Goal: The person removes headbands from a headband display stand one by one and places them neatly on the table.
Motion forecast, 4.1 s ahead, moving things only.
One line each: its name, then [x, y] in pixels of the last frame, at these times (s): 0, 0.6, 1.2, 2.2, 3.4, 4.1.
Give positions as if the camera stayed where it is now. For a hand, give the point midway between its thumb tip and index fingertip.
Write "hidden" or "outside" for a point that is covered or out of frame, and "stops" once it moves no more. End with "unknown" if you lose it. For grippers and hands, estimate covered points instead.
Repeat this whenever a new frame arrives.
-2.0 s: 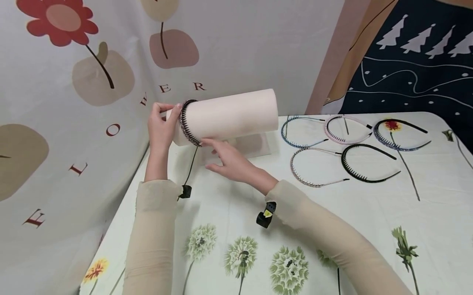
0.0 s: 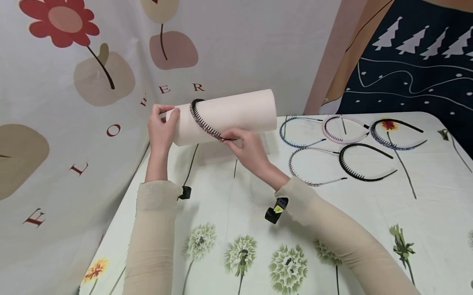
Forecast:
black toothed headband with purple beads: [203, 121] [215, 119] [229, 117] [260, 108] [304, 110] [332, 120]
right hand: [215, 140] [229, 138] [242, 134] [267, 124] [303, 126] [331, 135]

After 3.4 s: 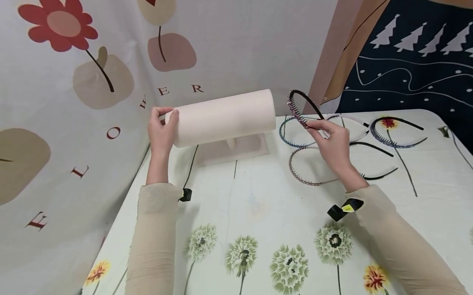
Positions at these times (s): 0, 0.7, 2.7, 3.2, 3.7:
black toothed headband with purple beads: [303, 109] [331, 119] [415, 158] [419, 162] hidden
right hand: [302, 126] [330, 134] [429, 172] [437, 178] unknown

